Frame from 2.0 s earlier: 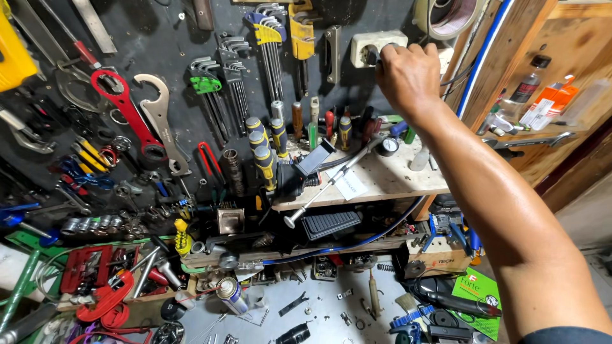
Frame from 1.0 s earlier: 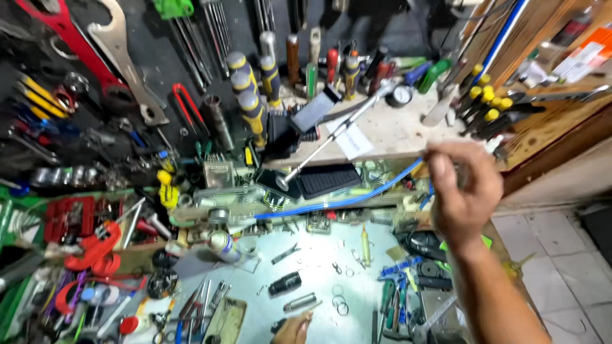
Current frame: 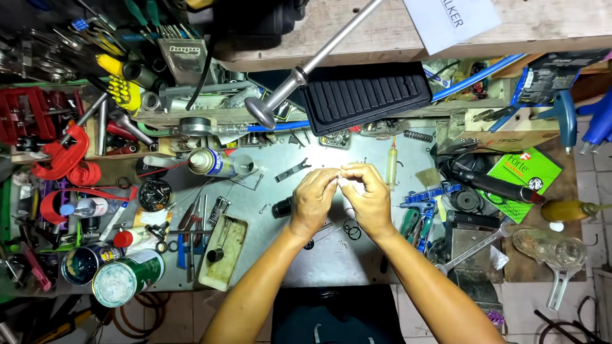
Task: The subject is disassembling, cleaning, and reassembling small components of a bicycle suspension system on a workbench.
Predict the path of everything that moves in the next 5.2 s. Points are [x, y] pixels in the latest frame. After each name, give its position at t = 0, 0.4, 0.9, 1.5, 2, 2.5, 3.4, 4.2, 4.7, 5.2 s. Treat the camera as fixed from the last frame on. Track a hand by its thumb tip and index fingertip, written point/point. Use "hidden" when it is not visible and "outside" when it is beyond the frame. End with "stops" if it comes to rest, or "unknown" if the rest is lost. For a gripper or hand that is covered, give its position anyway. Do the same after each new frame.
small thin metal valve shaft: [339, 176] [339, 178] [338, 182] [321, 199] [308, 215] [316, 213] [350, 162] [351, 170] stops
left hand: [335, 179]/[342, 174] [336, 181]/[341, 177] [336, 186]/[338, 182] [322, 203]/[325, 197] [306, 216]/[311, 211] [315, 213]/[321, 211] [349, 166]/[353, 160] [347, 171]/[353, 166] [341, 172]/[351, 164] [344, 176]/[351, 168]
right hand: [341, 179]/[345, 175] [341, 180]/[345, 177] [340, 183]/[344, 179] [360, 221]/[359, 217] [348, 243]/[348, 241] [347, 252]/[347, 252] [370, 185]/[368, 181] [369, 170]/[363, 164] [362, 170]/[356, 166] [362, 175]/[356, 171]

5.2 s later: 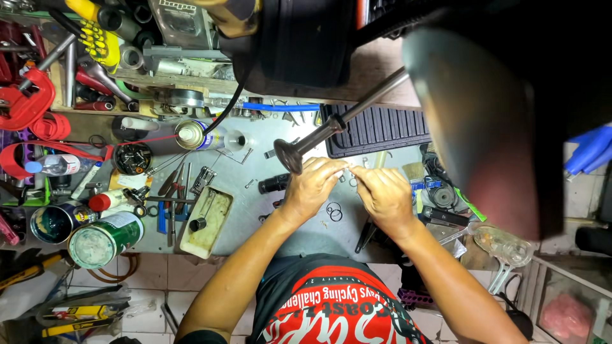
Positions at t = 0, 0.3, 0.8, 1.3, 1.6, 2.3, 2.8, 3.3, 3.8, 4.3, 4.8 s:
small thin metal valve shaft: [346, 168] [344, 173] [344, 178] [346, 177] [346, 176] [346, 178] [345, 184] stops
left hand: [339, 172]/[348, 166] [338, 174]/[346, 169] [338, 177]/[346, 173] [339, 178]/[346, 173] [339, 177]/[346, 172] [337, 178]/[345, 173] [338, 185]/[344, 182] [338, 188]/[345, 183] stops
right hand: [358, 175]/[353, 171] [358, 179]/[351, 174] [358, 183]/[349, 178] [357, 183]/[350, 176] [358, 182]/[351, 177] [358, 182]/[351, 180] [360, 188]/[350, 188] [359, 191]/[350, 188] [360, 190]/[353, 184] [355, 191]/[348, 185] [354, 192]/[348, 186]

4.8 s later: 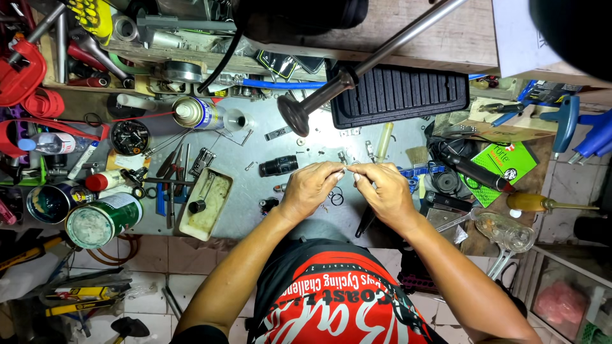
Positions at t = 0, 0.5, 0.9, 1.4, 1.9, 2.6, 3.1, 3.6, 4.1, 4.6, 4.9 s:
small thin metal valve shaft: [345, 169] [343, 171] [341, 176] [341, 177] [343, 180] [345, 184] [344, 184] [349, 188] [345, 191] [337, 192] [336, 203]
left hand: [341, 173]/[345, 168] [341, 173]/[345, 167] [338, 179]/[344, 172] [335, 182]/[344, 177] [338, 181]/[346, 176] [341, 186]/[347, 182] [342, 185]/[347, 183] [342, 189]/[345, 187] [342, 193]/[345, 190] [338, 193]/[342, 189] [337, 205]/[342, 199]
right hand: [357, 174]/[351, 168] [358, 172]/[352, 169] [356, 176]/[351, 173] [356, 179]/[349, 175] [359, 183]/[350, 179] [359, 186]/[353, 184] [358, 187]/[354, 185] [361, 190]/[356, 192] [358, 197]/[352, 196] [359, 199]/[352, 196] [364, 207]/[356, 200]

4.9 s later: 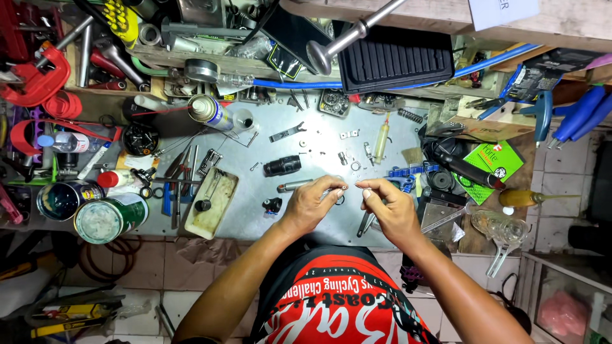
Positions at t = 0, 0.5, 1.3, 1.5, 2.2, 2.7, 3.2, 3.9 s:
small thin metal valve shaft: [340, 188] [344, 201] [353, 212] [354, 212] [354, 208] [353, 208] [353, 213] [346, 209]
left hand: [342, 189]/[346, 184] [343, 202]/[345, 197] [353, 213]/[355, 210] [354, 213]/[355, 210] [353, 209]/[353, 208] [351, 209]/[353, 210] [349, 212]/[351, 210] [345, 209]/[347, 206]
right hand: [367, 192]/[359, 186] [359, 204]/[352, 198] [367, 213]/[360, 209] [368, 213]/[361, 210] [366, 210]/[362, 208] [364, 210]/[362, 209] stops

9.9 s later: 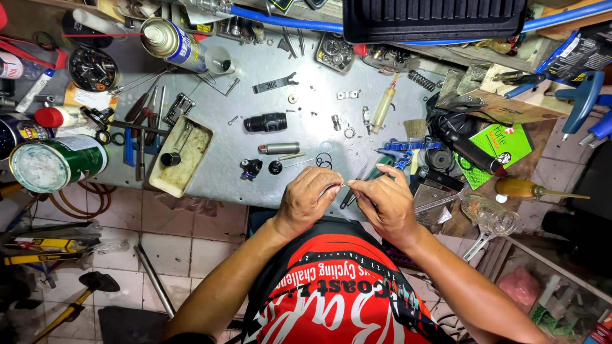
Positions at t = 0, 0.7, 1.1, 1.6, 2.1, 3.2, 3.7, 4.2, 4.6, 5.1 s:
small thin metal valve shaft: [340, 184] [342, 183] [340, 183] [341, 188] [341, 187] [341, 184] [340, 184] [325, 177] [337, 181] [323, 180]
left hand: [339, 184]/[343, 181] [339, 183]/[343, 182] [339, 181]/[342, 182] [339, 185]/[343, 185] [339, 186]/[342, 185] [337, 184]/[341, 183] [336, 183]/[341, 182] [332, 178]/[335, 171] [342, 181]/[344, 176] [332, 177]/[332, 182]

